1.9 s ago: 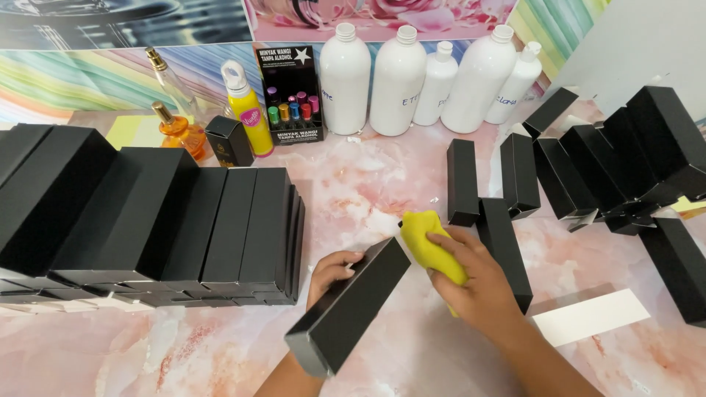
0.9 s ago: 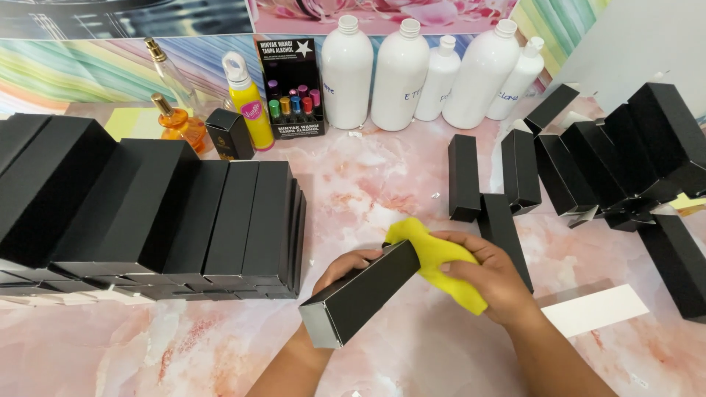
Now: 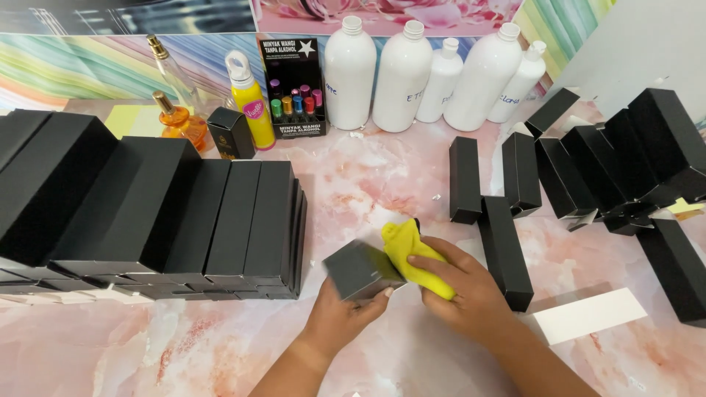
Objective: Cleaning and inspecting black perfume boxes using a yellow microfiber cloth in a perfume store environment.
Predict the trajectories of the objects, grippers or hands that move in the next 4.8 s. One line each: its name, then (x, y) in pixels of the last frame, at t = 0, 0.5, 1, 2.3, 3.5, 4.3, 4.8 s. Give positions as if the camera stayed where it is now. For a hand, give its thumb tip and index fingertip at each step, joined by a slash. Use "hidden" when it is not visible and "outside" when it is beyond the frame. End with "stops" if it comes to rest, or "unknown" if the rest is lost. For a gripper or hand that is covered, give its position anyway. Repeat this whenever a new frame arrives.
long black perfume box: (364, 272) (375, 270) (391, 262) (364, 255) (389, 270) (380, 247) (379, 251)
yellow microfiber cloth: (415, 257) (411, 267) (454, 260) (414, 278) (430, 251) (401, 301) (414, 274)
left hand: (388, 291)/(391, 272) (389, 295)/(380, 263) (376, 285)/(370, 252) (382, 282)/(350, 237) (371, 271)/(384, 248) (362, 258)/(396, 272) (362, 260)/(386, 252)
right hand: (429, 285)/(414, 262) (416, 296)/(407, 264) (475, 287)/(472, 283) (438, 305)/(409, 279) (449, 280)/(446, 257) (434, 332)/(422, 312) (436, 301)/(424, 280)

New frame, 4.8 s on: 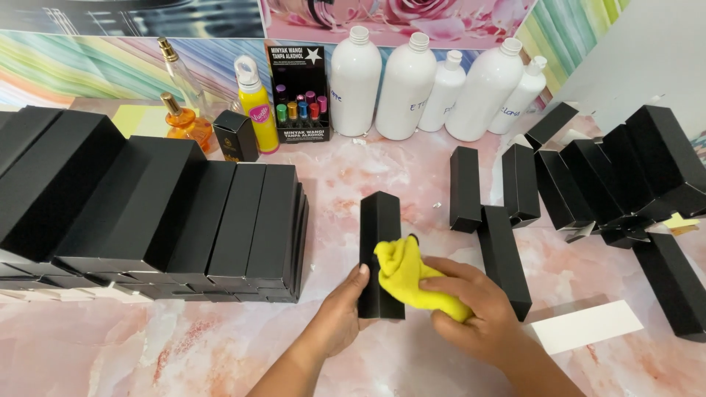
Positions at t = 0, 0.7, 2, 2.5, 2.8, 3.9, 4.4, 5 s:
long black perfume box: (381, 256) (382, 256) (419, 281) (421, 286) (391, 256) (205, 199) (197, 201) (187, 211)
yellow microfiber cloth: (417, 280) (452, 275) (449, 238) (417, 313) stops
left hand: (364, 264)/(387, 258) (358, 261)/(383, 268) (394, 302)/(397, 260) (403, 309)/(391, 263) (341, 323)/(332, 277) (187, 268)/(187, 250) (176, 274)/(185, 253) (368, 275)/(383, 248)
right hand: (436, 308)/(425, 286) (483, 294)/(465, 284) (461, 282)/(451, 236) (435, 279)/(465, 243) (432, 207)/(456, 197) (228, 153)/(222, 130) (219, 159)/(217, 136) (396, 271)/(392, 235)

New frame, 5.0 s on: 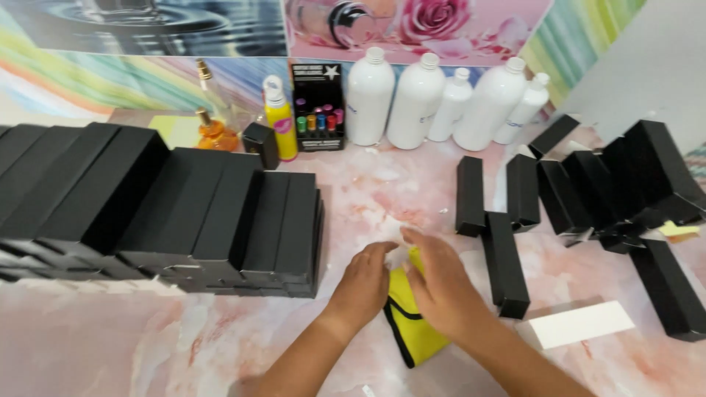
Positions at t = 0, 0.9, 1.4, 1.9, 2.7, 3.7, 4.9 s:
long black perfume box: (470, 195) (470, 195) (483, 194) (476, 238) (416, 266) (416, 256) (413, 265)
left hand: (381, 270)/(395, 246) (481, 216)/(483, 192) (479, 216)/(471, 200) (437, 260)/(432, 214) (397, 284)/(374, 234) (350, 253)/(369, 246) (384, 285)/(381, 279)
right hand: (408, 265)/(405, 233) (488, 302)/(488, 273) (478, 281)/(487, 239) (496, 199)/(490, 195) (459, 228)/(438, 243) (472, 242)/(447, 233) (426, 283)/(428, 278)

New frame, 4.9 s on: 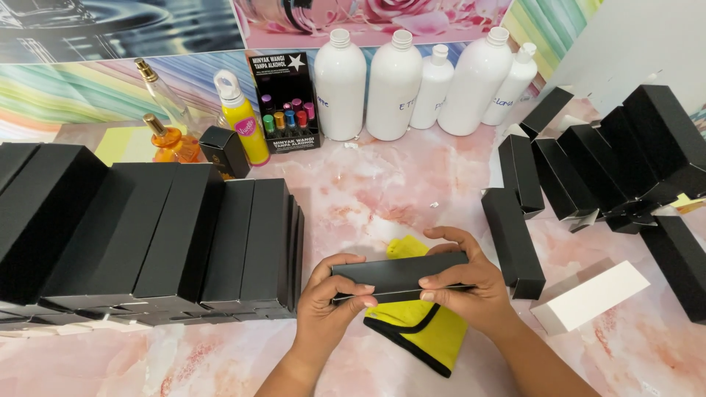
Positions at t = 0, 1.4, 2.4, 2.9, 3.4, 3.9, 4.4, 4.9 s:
long black perfume box: (402, 278) (405, 288) (409, 296) (410, 294) (409, 291) (411, 295) (413, 287) (454, 299)
left hand: (374, 299)/(370, 293) (378, 291)/(372, 285) (360, 276)/(368, 258) (382, 297)/(377, 292) (379, 303)/(366, 251) (364, 286)/(372, 262) (382, 294)/(377, 289) (406, 341)/(434, 323)
right hand: (421, 293)/(423, 287) (433, 291)/(431, 270) (443, 318)/(439, 314) (445, 296)/(445, 290) (441, 303)/(443, 293) (452, 280)/(442, 275) (455, 279)/(463, 250) (502, 247)/(495, 248)

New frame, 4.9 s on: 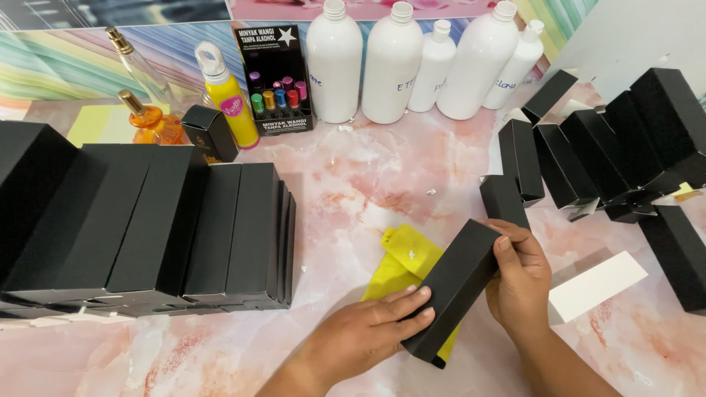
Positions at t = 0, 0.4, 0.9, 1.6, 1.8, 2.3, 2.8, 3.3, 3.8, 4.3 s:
long black perfume box: (450, 290) (446, 279) (447, 271) (441, 286) (430, 283) (430, 279) (418, 280) (406, 295) (411, 278) (415, 271)
left hand: (401, 332)/(430, 315) (401, 334)/(412, 268) (408, 330)/(409, 269) (411, 323)/(406, 274) (406, 323)/(388, 281) (398, 305)/(395, 295) (393, 300)/(387, 296) (383, 307)/(392, 311) (384, 302)/(354, 252) (386, 302)/(370, 265)
right hand: (501, 237)/(493, 238) (482, 250)/(502, 235) (496, 257)/(495, 234) (440, 312)/(483, 248) (414, 321)/(422, 271) (420, 316)/(428, 274) (413, 311)/(409, 276) (408, 320)/(400, 279) (404, 309)/(404, 281) (404, 302)/(405, 277)

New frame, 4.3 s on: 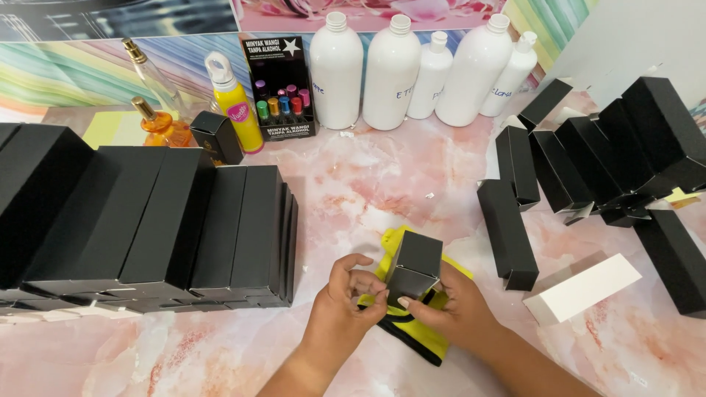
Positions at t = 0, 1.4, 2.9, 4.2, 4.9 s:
long black perfume box: (414, 270) (421, 272) (420, 277) (371, 250) (367, 246)
left hand: (385, 300)/(370, 264) (401, 310)/(398, 261) (390, 309)/(396, 263) (379, 286)/(356, 247) (376, 282)/(353, 245)
right hand: (402, 301)/(404, 276) (441, 292)/(445, 294) (475, 292)/(485, 281) (472, 224)/(477, 191) (423, 266)/(433, 259)

